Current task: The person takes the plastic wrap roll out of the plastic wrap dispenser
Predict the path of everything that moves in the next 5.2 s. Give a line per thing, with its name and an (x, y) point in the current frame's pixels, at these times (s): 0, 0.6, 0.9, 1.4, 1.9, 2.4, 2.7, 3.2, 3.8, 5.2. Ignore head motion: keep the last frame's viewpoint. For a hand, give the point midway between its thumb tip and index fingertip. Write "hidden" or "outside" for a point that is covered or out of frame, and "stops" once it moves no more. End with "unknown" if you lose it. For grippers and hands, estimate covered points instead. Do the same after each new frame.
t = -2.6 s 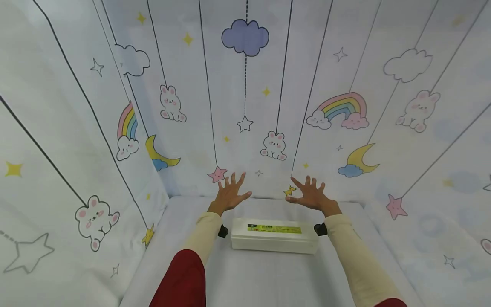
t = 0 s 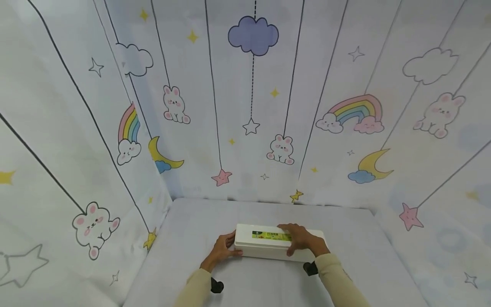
white dispenser lid with green label: (279, 236) (279, 236) (280, 234) (283, 232) (287, 230) (292, 228) (294, 228) (298, 226) (303, 225) (320, 227)
right hand: (284, 242) (285, 241) (285, 239) (287, 238) (291, 235) (295, 233) (298, 233) (302, 231) (306, 230) (323, 232)

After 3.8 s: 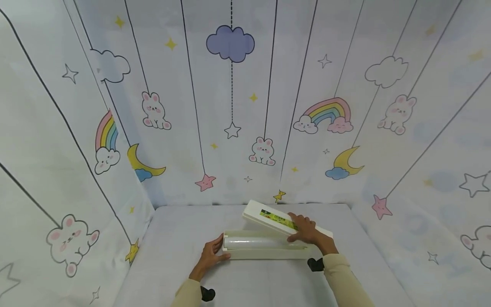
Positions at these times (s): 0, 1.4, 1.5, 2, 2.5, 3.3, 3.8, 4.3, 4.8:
white dispenser lid with green label: (286, 223) (302, 223) (303, 223) (309, 224) (315, 225) (320, 227) (324, 229) (326, 230) (330, 232)
right hand: (290, 227) (305, 227) (305, 227) (312, 228) (318, 230) (323, 233) (326, 236) (329, 237) (333, 238)

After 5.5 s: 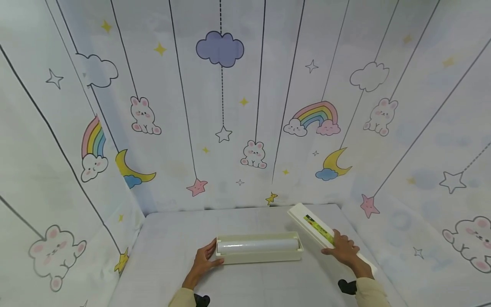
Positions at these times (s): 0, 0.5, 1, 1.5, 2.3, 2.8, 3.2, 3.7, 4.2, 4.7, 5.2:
white dispenser lid with green label: (327, 236) (330, 241) (332, 245) (333, 249) (334, 253) (334, 254) (335, 256) (334, 260) (334, 262) (334, 262) (332, 258)
right hand: (329, 242) (334, 247) (337, 251) (338, 255) (338, 260) (337, 261) (338, 264) (336, 266) (335, 268) (336, 269) (319, 238)

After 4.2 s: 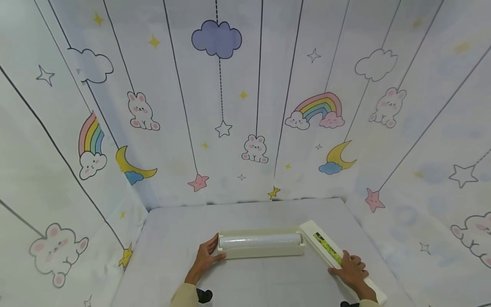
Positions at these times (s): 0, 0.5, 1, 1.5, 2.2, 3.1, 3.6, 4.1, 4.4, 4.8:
plastic wrap roll: (259, 240) (259, 240) (259, 240) (259, 240) (259, 240) (258, 239) (259, 239) (260, 232) (260, 227) (260, 223)
right hand: (338, 263) (339, 264) (322, 234) (292, 231) (285, 240) (282, 240) (285, 238) (285, 234) (286, 230) (285, 226)

